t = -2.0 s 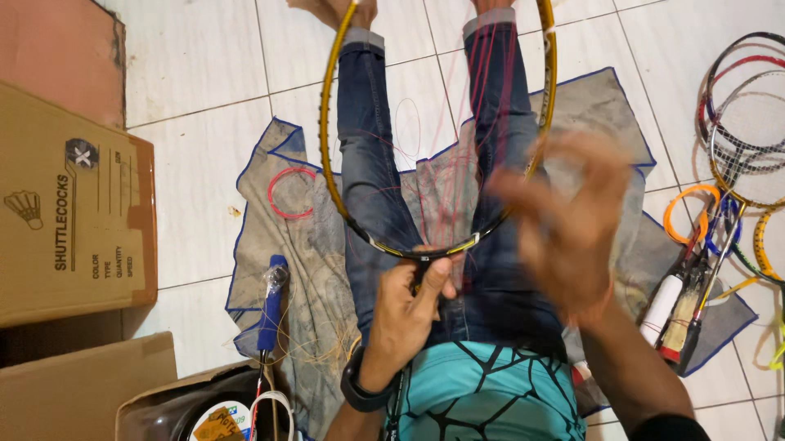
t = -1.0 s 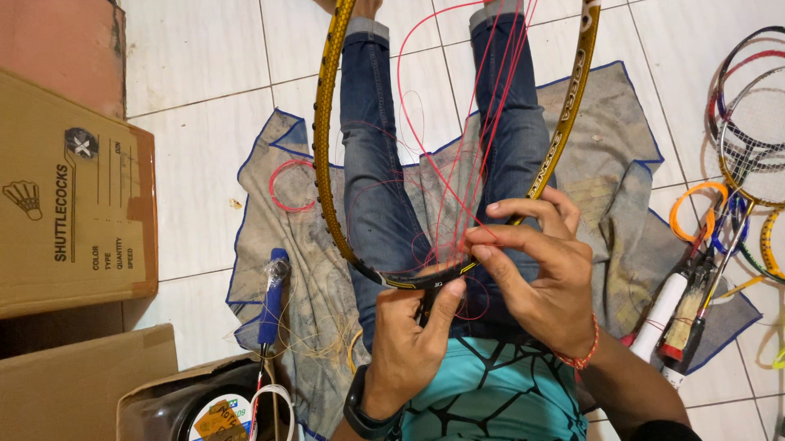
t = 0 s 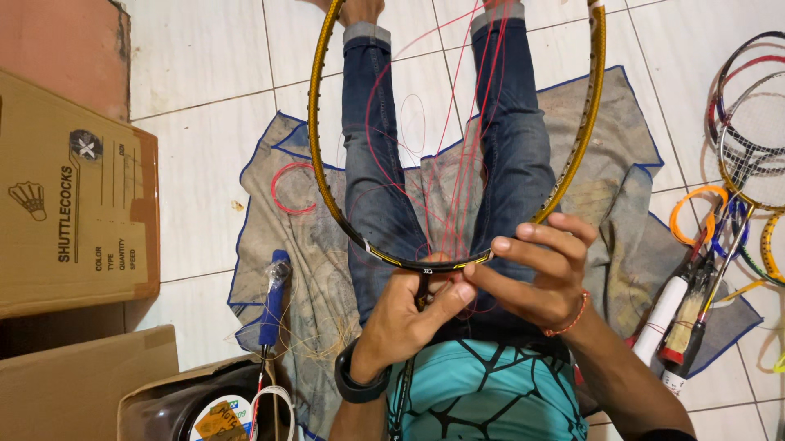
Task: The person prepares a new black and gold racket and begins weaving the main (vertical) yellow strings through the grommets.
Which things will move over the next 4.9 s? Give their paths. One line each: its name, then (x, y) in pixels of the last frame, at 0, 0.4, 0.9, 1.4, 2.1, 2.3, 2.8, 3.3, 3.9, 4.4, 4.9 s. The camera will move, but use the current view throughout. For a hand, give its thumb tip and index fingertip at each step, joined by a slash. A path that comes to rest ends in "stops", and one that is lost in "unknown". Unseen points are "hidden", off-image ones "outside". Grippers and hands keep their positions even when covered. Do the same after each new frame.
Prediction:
black and gold badminton racket: (426, 267) (409, 261) (289, 286) (336, 276) (268, 295) (274, 290) (218, 306) (200, 308) (385, 261) (394, 237) (405, 256)
long red racket string: (456, 165) (438, 184) (374, 279) (389, 247) (381, 247) (367, 257) (338, 241) (300, 245) (413, 151) (429, 138) (444, 156)
left hand: (467, 290)/(463, 291) (440, 270)/(459, 281) (321, 286)/(343, 276) (366, 275)/(380, 278) (295, 289)/(316, 284) (302, 287)/(320, 280) (248, 295)/(256, 291) (235, 294)/(257, 289) (412, 263)/(425, 267) (432, 248)/(446, 225) (443, 270)/(456, 250)
right hand: (475, 267)/(469, 277) (531, 317)/(536, 319) (552, 172)/(553, 175) (478, 220)/(497, 243) (488, 184)/(511, 214) (485, 190)/(483, 164) (493, 196)/(507, 218) (487, 189)/(494, 207) (442, 252)/(455, 291) (502, 266)/(464, 261) (472, 281)/(462, 293)

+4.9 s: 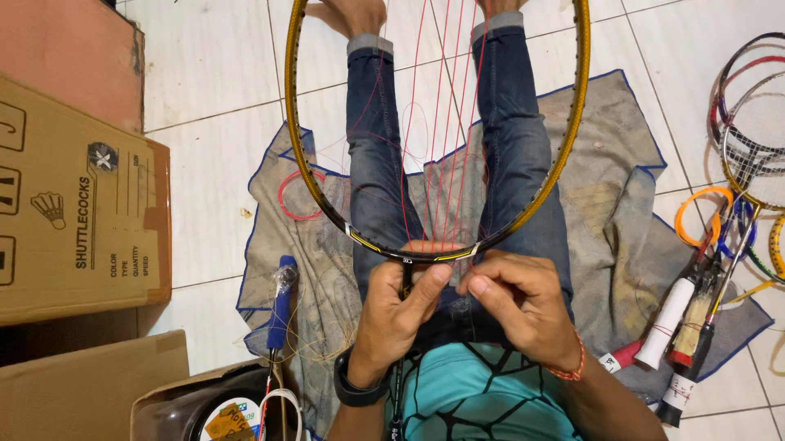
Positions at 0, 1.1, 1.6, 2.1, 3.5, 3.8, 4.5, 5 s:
black and gold badminton racket: (408, 257) (430, 341) (433, 355) (442, 352) (422, 345) (421, 345) (421, 346) (426, 326)
long red racket string: (444, 159) (513, 203) (529, 210) (526, 212) (497, 199) (495, 199) (494, 201) (495, 188)
left hand: (445, 270)/(458, 250) (469, 348)/(474, 332) (472, 359)/(478, 342) (484, 355)/(505, 348) (454, 352)/(462, 336) (454, 353)/(459, 337) (454, 352)/(462, 343) (457, 329)/(469, 314)
right hand: (473, 280)/(464, 292) (585, 145)/(575, 144) (593, 155)/(581, 154) (645, 109)/(643, 83) (627, 74)/(636, 72) (620, 72)/(629, 70) (599, 78)/(604, 77) (551, 95)/(570, 62)

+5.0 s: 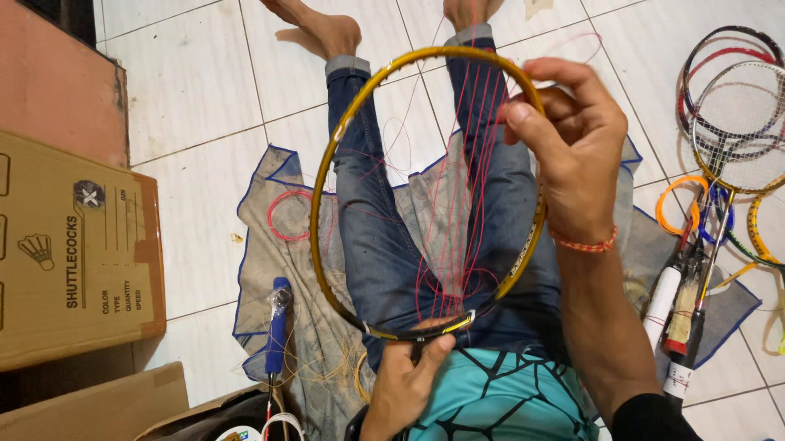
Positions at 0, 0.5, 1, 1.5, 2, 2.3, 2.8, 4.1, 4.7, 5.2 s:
black and gold badminton racket: (418, 336) (416, 273) (419, 308) (421, 309) (423, 308) (407, 293) (392, 287) (214, 334) (309, 298) (262, 321)
long red racket string: (469, 196) (449, 169) (459, 175) (459, 177) (458, 178) (450, 176) (431, 185) (217, 258) (345, 221) (309, 242)
left hand: (448, 336)/(460, 320) (439, 275)/(466, 279) (449, 301)/(472, 281) (452, 300)/(476, 283) (452, 301)/(476, 286) (440, 294)/(469, 294) (424, 295)/(467, 294) (243, 323)/(289, 307) (335, 291)/(367, 284) (297, 311)/(331, 297)
right hand: (510, 106)/(525, 74) (514, 229)/(484, 229) (477, 256)/(467, 250) (473, 254)/(469, 247) (471, 255)/(464, 245) (480, 269)/(456, 258) (545, 281)/(552, 296) (489, 184)/(498, 211) (445, 213)/(448, 202) (430, 270)/(439, 278)

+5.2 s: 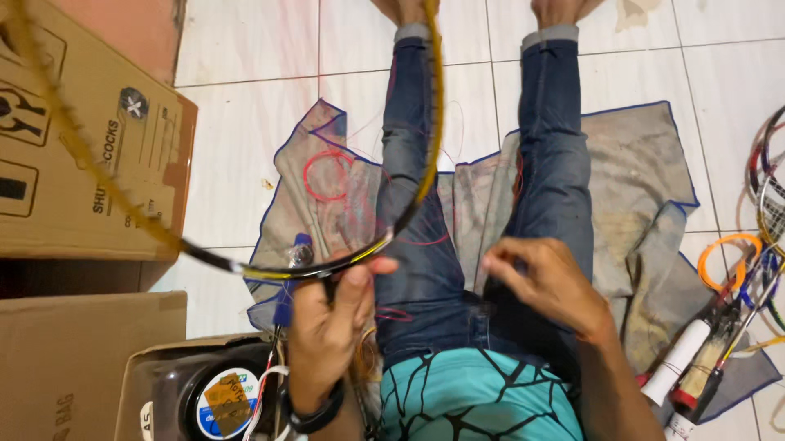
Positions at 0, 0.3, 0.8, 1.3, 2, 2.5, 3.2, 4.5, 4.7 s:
black and gold badminton racket: (321, 271) (414, 268) (381, 258) (336, 262) (449, 238) (459, 262) (444, 260) (453, 258) (459, 267)
long red racket string: (374, 202) (451, 163) (415, 160) (372, 162) (498, 149) (533, 143) (496, 198) (502, 180) (516, 179)
left hand: (361, 269)/(393, 264) (444, 270)/(468, 272) (413, 257)/(439, 256) (376, 265)/(399, 262) (501, 251)/(513, 241) (516, 283)/(514, 263) (493, 275)/(497, 259) (503, 270)/(511, 262) (502, 280)/(506, 272)
right hand: (484, 262)/(488, 272) (477, 254)/(468, 274) (531, 225)/(520, 207) (492, 228)/(503, 240) (466, 286)/(483, 325) (514, 284)/(536, 208) (550, 281)/(545, 285) (550, 278)/(546, 291) (538, 269)/(528, 251)

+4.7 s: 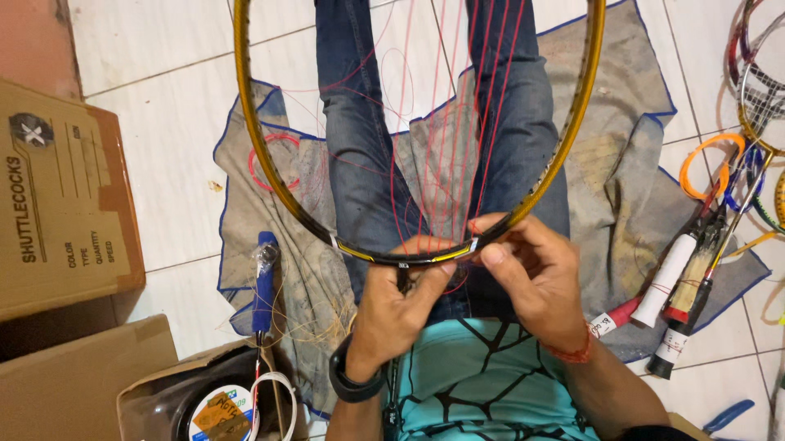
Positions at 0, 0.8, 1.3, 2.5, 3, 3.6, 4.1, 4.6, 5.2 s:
black and gold badminton racket: (402, 261) (411, 340) (416, 349) (422, 347) (400, 329) (402, 339) (404, 339) (419, 314) (401, 257)
long red racket string: (448, 147) (519, 209) (515, 207) (517, 207) (487, 188) (473, 196) (473, 197) (488, 155) (453, 112)
left hand: (451, 266)/(456, 255) (444, 335)/(455, 328) (454, 334)/(465, 332) (458, 340)/(471, 336) (434, 323)/(444, 310) (440, 331)/(451, 321) (443, 331)/(451, 322) (459, 336)/(490, 261) (435, 255)/(446, 222)
right hand: (488, 248)/(476, 226) (615, 148)/(591, 148) (599, 145)/(588, 124) (598, 123)/(593, 81) (745, 223)/(730, 223) (626, 72)/(652, 37) (613, 81)/(629, 49) (562, 110)/(641, 88) (476, 368)/(431, 362)

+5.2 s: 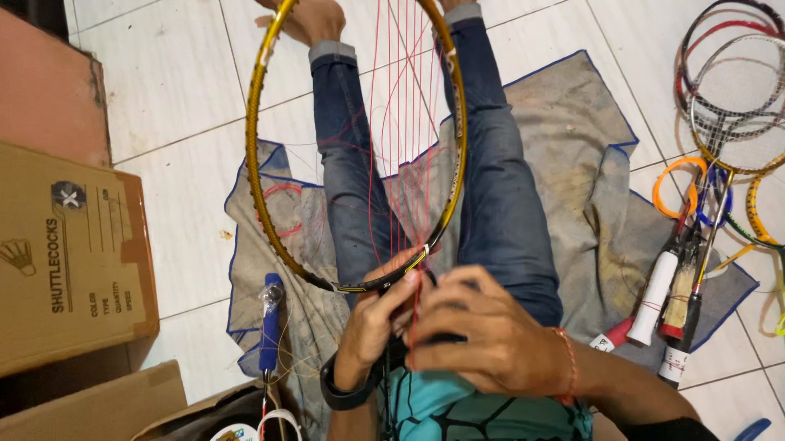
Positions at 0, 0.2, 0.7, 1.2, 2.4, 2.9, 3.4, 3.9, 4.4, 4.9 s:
black and gold badminton racket: (386, 282) (392, 308) (394, 317) (386, 295) (240, 331) (196, 372) (330, 306) (347, 319) (374, 337) (396, 375)
long red racket string: (407, 159) (417, 179) (421, 181) (420, 167) (219, 212) (177, 248) (359, 158) (373, 168) (412, 169) (450, 217)
left hand: (415, 277)/(425, 250) (430, 297)/(451, 277) (435, 302)/(454, 280) (431, 297)/(461, 284) (283, 311)/(295, 291) (241, 373)/(252, 348) (382, 299)/(405, 288) (399, 316)/(411, 302) (419, 324)/(438, 310) (430, 358)/(450, 346)
right hand: (440, 360)/(407, 362) (463, 239)/(461, 231) (456, 246)/(450, 242) (483, 266)/(455, 254) (474, 199)/(471, 184) (403, 229)/(437, 236) (481, 242)/(469, 191) (453, 279)/(450, 282) (449, 271)/(455, 277) (509, 191)/(498, 193)

